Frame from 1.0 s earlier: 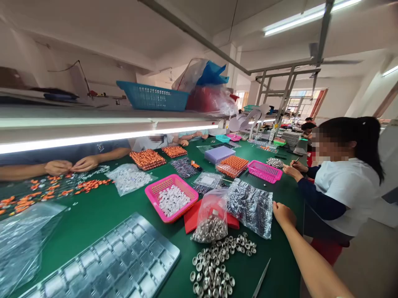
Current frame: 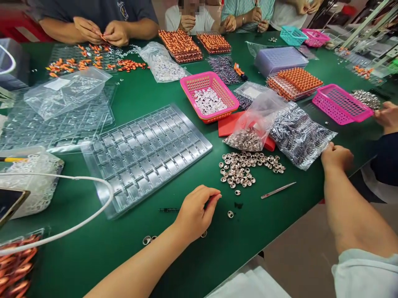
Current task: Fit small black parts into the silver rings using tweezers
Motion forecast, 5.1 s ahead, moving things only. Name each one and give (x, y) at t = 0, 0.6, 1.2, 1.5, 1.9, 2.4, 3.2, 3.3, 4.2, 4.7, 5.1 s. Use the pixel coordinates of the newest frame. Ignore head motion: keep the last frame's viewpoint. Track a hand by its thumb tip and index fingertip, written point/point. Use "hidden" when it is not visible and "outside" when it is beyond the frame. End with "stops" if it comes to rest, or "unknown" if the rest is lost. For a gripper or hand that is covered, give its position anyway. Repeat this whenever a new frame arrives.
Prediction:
metal tweezers: (278, 190) (278, 190) (278, 190) (276, 193) (273, 190) (279, 199) (264, 188) (265, 188) (265, 190) (266, 210) (261, 211)
silver ring: hidden (230, 212) hidden hidden hidden hidden (224, 206) stops
left hand: (218, 196)/(221, 196) (233, 217)/(230, 209) (222, 209)/(230, 204) (220, 213)/(228, 209) (221, 214)/(228, 205) (222, 212)/(231, 205) (221, 213)/(225, 205) (222, 214)/(226, 205) (223, 213)/(225, 206) (225, 215)/(227, 205) (222, 212)/(229, 205)

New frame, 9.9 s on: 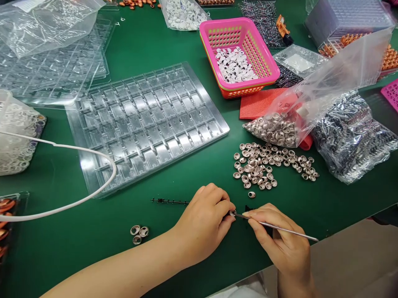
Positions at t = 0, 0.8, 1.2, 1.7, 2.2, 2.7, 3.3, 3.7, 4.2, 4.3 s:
metal tweezers: (276, 227) (276, 227) (275, 227) (276, 226) (276, 226) (301, 224) (299, 232) (313, 236) (326, 229) (325, 228)
silver ring: (233, 213) (232, 213) (232, 212) (233, 212) (232, 214) (228, 221) (164, 247) stops
left hand: (231, 215)/(235, 213) (232, 214)/(235, 213) (232, 214)/(236, 213) (231, 214)/(236, 213) (233, 214)/(236, 213) (221, 221)/(224, 221) (182, 241)/(193, 226) (185, 246)/(196, 239) (249, 201)/(253, 197) (251, 199)/(254, 196)
right hand: (254, 224)/(249, 218) (254, 224)/(250, 218) (253, 224)/(250, 218) (253, 222)/(249, 218) (252, 222)/(249, 218) (269, 216)/(271, 212) (273, 227)/(273, 219) (285, 228)/(285, 222) (303, 218)/(298, 213) (303, 219)/(298, 213)

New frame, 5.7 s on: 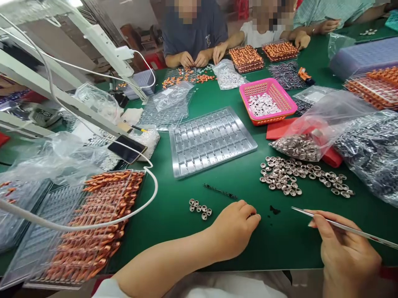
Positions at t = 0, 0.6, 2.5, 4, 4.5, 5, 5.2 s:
metal tweezers: (344, 228) (341, 224) (329, 221) (348, 227) (351, 230) (322, 225) (321, 224)
left hand: (249, 223)/(259, 219) (249, 218)/(257, 212) unknown
right hand: (314, 213)/(320, 211) (313, 213)/(316, 212) (315, 214)/(309, 211) (336, 219)/(327, 215) (330, 223)/(327, 218) (300, 218)/(297, 215) (299, 218)/(296, 215)

